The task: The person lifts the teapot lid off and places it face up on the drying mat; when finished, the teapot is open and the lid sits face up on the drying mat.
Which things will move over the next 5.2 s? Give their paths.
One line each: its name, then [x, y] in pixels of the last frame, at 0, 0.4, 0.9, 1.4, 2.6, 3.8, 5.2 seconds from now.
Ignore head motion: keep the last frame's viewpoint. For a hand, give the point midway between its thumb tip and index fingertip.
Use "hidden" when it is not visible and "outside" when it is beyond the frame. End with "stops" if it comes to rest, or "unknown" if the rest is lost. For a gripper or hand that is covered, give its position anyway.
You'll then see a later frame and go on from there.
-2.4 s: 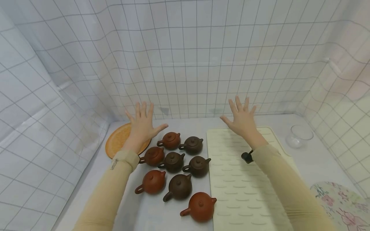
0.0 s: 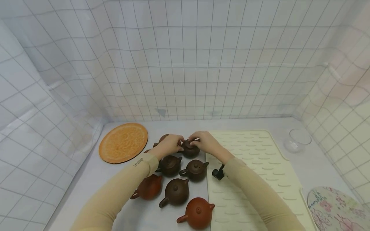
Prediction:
dark brown teapot lid: [190, 144] [204, 133] [223, 136] [226, 143] stops
dark brown teapot lid: [195, 167] [195, 167] [195, 167] [195, 167] [195, 167] [195, 167] [205, 154]
left hand: [178, 146] [179, 146] [178, 146] [179, 146] [179, 146] [182, 168] [183, 168]
right hand: [184, 142] [200, 132] [219, 134] [222, 139] [222, 135] [188, 165] [200, 152]

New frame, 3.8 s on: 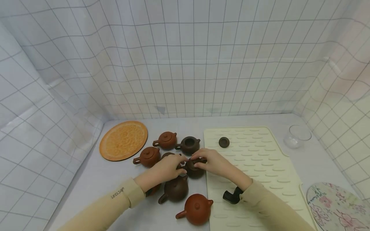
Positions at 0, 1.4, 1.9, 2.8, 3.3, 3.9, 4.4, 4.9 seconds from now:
dark brown teapot lid: [195, 163] [204, 151] [228, 151] [230, 158] [229, 157] stops
left hand: [181, 166] [182, 165] [182, 165] [181, 165] [182, 164] [177, 165] [163, 184] [163, 188]
right hand: [187, 162] [199, 149] [224, 148] [226, 151] [225, 151] [221, 147] [186, 165] [168, 180]

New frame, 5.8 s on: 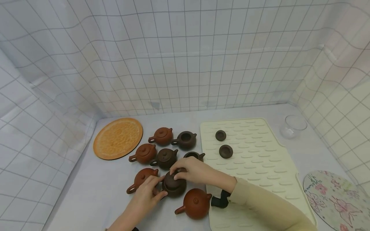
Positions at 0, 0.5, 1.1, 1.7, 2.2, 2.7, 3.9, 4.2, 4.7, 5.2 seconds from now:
large dark brown teapot lid: [173, 180] [198, 166] [225, 158] [233, 171] stops
dark brown teapot lid: [165, 155] [165, 155] [165, 155] [165, 155] [165, 155] [165, 155] [165, 155] [164, 155] [162, 155] [180, 139]
left hand: [161, 186] [161, 185] [161, 185] [161, 185] [161, 186] [158, 179] [153, 156] [152, 158] stops
right hand: [167, 176] [194, 162] [220, 152] [228, 164] [228, 165] [225, 160] [156, 152] [156, 154] [156, 154] [175, 137]

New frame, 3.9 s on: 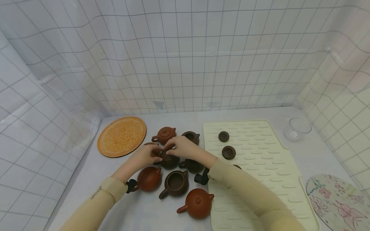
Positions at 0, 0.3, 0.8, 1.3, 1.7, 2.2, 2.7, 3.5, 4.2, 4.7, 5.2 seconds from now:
dark brown teapot lid: [168, 155] [167, 155] [166, 154] [183, 139] [221, 127] [245, 127] [241, 137] stops
left hand: [156, 155] [155, 157] [155, 157] [155, 158] [155, 158] [155, 158] [155, 158] [156, 157] [176, 186] [182, 204] [183, 204]
right hand: [160, 151] [159, 154] [159, 153] [179, 137] [216, 125] [241, 122] [239, 129] [238, 128] [214, 152] [193, 192] [192, 199]

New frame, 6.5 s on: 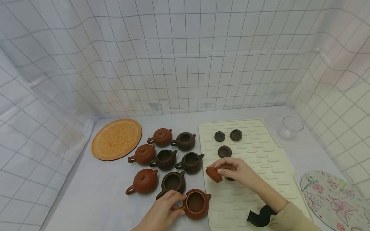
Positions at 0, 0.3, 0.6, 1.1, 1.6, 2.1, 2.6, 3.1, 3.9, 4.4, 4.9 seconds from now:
red clay teapot lid: [214, 174] [232, 153] [246, 147] stops
left hand: [181, 207] [180, 206] [180, 206] [180, 206] [180, 206] [180, 206] [170, 193] [134, 179] [130, 182] stops
right hand: [210, 169] [229, 151] [241, 144] [242, 143] [242, 143] [242, 143] [241, 139] [205, 142] [133, 177] [135, 179] [135, 175]

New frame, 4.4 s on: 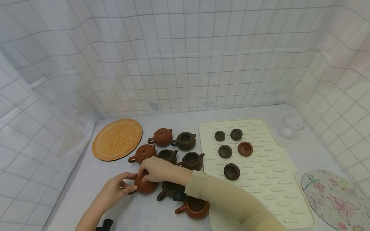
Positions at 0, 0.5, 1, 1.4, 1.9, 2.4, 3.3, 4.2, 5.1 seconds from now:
red clay teapot lid: [143, 178] [141, 178] [168, 162] [213, 152] [246, 155] [253, 165] [253, 169] stops
left hand: [132, 182] [132, 183] [132, 183] [132, 182] [132, 182] [132, 182] [132, 182] [127, 152] [133, 153]
right hand: [136, 178] [135, 174] [164, 156] [208, 147] [240, 151] [246, 158] [248, 161] [204, 142] [137, 145]

